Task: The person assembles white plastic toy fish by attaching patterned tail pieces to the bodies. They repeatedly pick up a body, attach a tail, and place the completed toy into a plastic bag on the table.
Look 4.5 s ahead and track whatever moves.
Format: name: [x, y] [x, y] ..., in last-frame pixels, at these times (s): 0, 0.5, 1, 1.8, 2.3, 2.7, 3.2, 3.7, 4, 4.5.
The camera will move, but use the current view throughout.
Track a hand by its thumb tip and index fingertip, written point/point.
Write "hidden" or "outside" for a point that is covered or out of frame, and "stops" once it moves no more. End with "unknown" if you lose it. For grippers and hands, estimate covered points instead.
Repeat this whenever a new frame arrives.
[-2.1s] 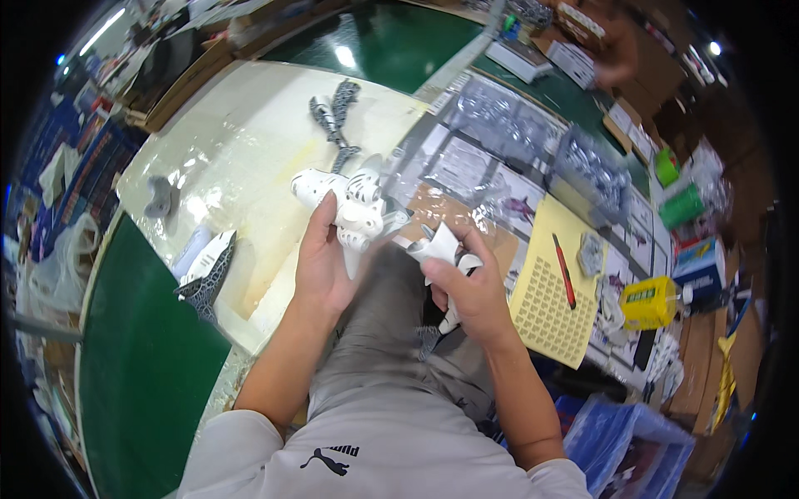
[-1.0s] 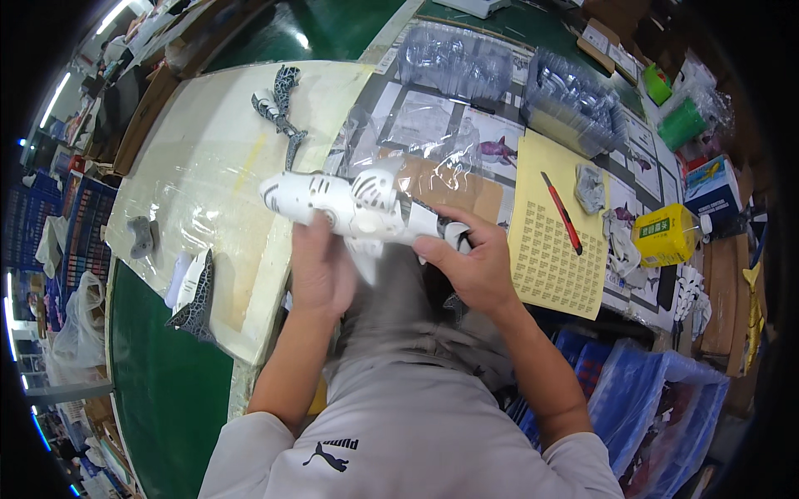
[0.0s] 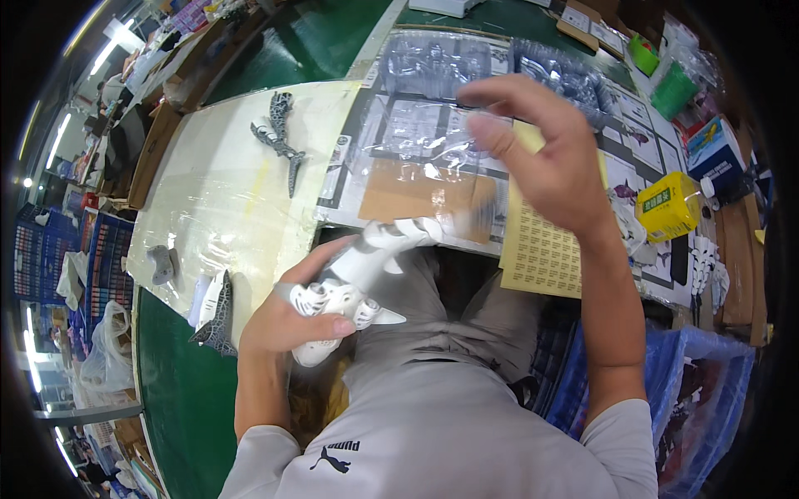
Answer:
toy shark body: [327, 318] [366, 303] [397, 288] [401, 163] [418, 153] [432, 152] [440, 152] stops
segmented toy shark tail: [397, 235] [439, 239] [492, 239] [437, 137] [453, 151] [432, 185] stops
clear plastic blister tray: [424, 168] [424, 168] [424, 168] [424, 168] [424, 168] [434, 170] stops
clear plastic blister lid: hidden hidden hidden hidden hidden hidden hidden [553, 79] [555, 77] [576, 19]
left hand: [348, 328]/[348, 244] [394, 319]/[403, 246] [384, 258]/[401, 231] [411, 200]/[381, 183] [391, 176]/[395, 143] [392, 161]/[383, 132] [405, 147]/[398, 123] [458, 116]/[462, 97] [522, 129]/[540, 112] [525, 105]/[531, 91]
right hand: [468, 144]/[464, 103] [448, 255]/[433, 233] [481, 231]/[463, 226] [443, 153]/[436, 132] [448, 167]/[456, 140] [469, 171]/[486, 142] [501, 161]/[512, 137] [551, 94]/[557, 97] [551, 90]/[557, 99] [611, 15]/[610, 24]

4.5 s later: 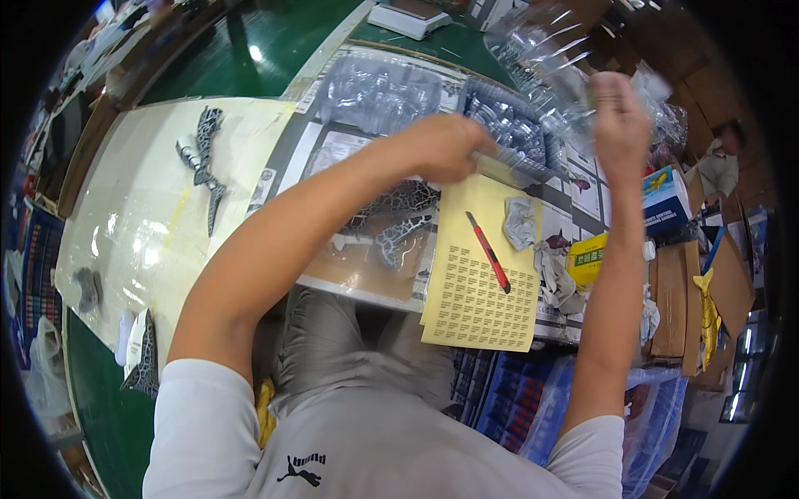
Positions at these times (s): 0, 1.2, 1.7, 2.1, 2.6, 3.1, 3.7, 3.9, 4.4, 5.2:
toy shark body: [397, 203] [397, 203] [397, 203] [397, 203] [397, 203] [397, 203] [397, 203] [397, 203] [345, 165] [251, 103]
segmented toy shark tail: [381, 243] [381, 243] [381, 243] [381, 243] [381, 243] [381, 243] [381, 243] [381, 243] [333, 189] [277, 126]
clear plastic blister tray: [381, 231] [381, 231] [381, 231] [381, 231] [381, 231] [381, 231] [381, 231] [381, 231] [376, 229] [270, 108]
clear plastic blister lid: [549, 69] [473, 130] [371, 203] [371, 192] [371, 192] [371, 192] [371, 192] [371, 192] [386, 215] [268, 85]
white remote controller: [87, 289] [87, 289] [112, 212] [421, 321] [441, 326] [419, 339] [389, 332] [379, 345] [415, 262] [295, 46]
left hand: [469, 155]/[478, 138] [95, 231]/[87, 231] [126, 235]/[117, 185] [386, 349]/[401, 268] [419, 359]/[409, 258] [416, 351]/[417, 288] [365, 270]/[420, 288] [345, 258]/[403, 269] [420, 197]/[400, 168] [216, 93]/[228, 80]
right hand: [595, 77]/[589, 84] [483, 155]/[480, 140] [381, 238]/[366, 218] [467, 274]/[432, 235] [497, 277]/[464, 244] [472, 268]/[433, 268] [459, 274]/[430, 261] [468, 266]/[445, 258] [451, 199]/[454, 189] [400, 85]/[413, 65]

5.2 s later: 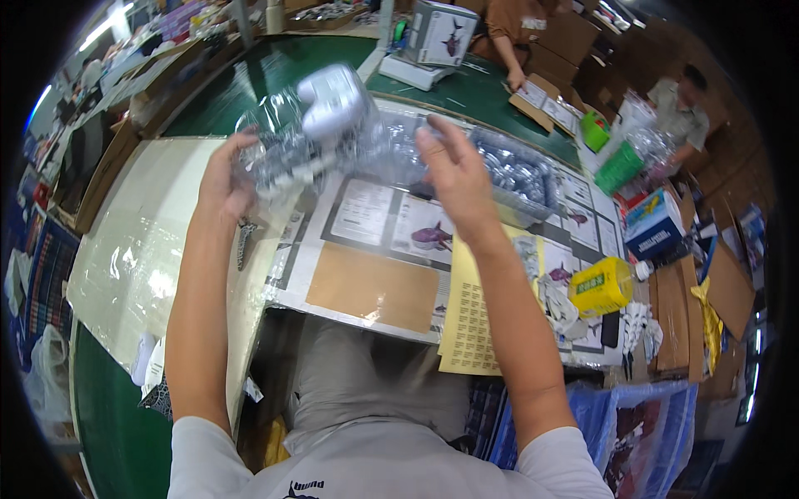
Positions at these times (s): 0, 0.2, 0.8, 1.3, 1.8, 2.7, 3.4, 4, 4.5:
toy shark body: [287, 150] [274, 104] [290, 100] [256, 85] [256, 85] [256, 85] [256, 85] [256, 85] hidden
segmented toy shark tail: [303, 172] [284, 124] hidden hidden hidden hidden hidden hidden hidden
clear plastic blister tray: [303, 156] [287, 108] [293, 105] [256, 88] [256, 88] [256, 88] [256, 88] [256, 88] hidden
clear plastic blister lid: [303, 135] [285, 88] [292, 90] [259, 78] [259, 78] [259, 78] [259, 78] [259, 78] hidden
white remote controller: [332, 102] [297, 56] [295, 73] [272, 61] [272, 61] [272, 61] [272, 61] [272, 61] hidden
toy shark body: [157, 380] [157, 380] [157, 380] [157, 380] [157, 380] [183, 383] [164, 346] [190, 339] [265, 299]
segmented toy shark tail: [235, 180] [235, 180] [235, 180] [235, 180] [236, 179] [236, 177] [256, 177] [319, 238] [373, 346]
clear plastic blister tray: hidden [385, 143] [385, 143] [391, 141] [414, 171] [365, 253] stops
left hand: [252, 136]/[260, 124] [241, 98]/[248, 98] [272, 88]/[244, 105] [394, 165]/[349, 121] [268, 203]/[253, 185] [204, 402]/[181, 353] [169, 342]/[174, 312] [173, 320]/[190, 298] [208, 285]/[246, 247]
right hand: [421, 141]/[429, 122] [422, 152]/[428, 140] [394, 164]/[411, 164] [413, 161]/[415, 161] [451, 139]/[450, 152] [236, 174]/[262, 141] [306, 146]/[272, 156] [352, 171]/[321, 191] [351, 347]/[355, 297]

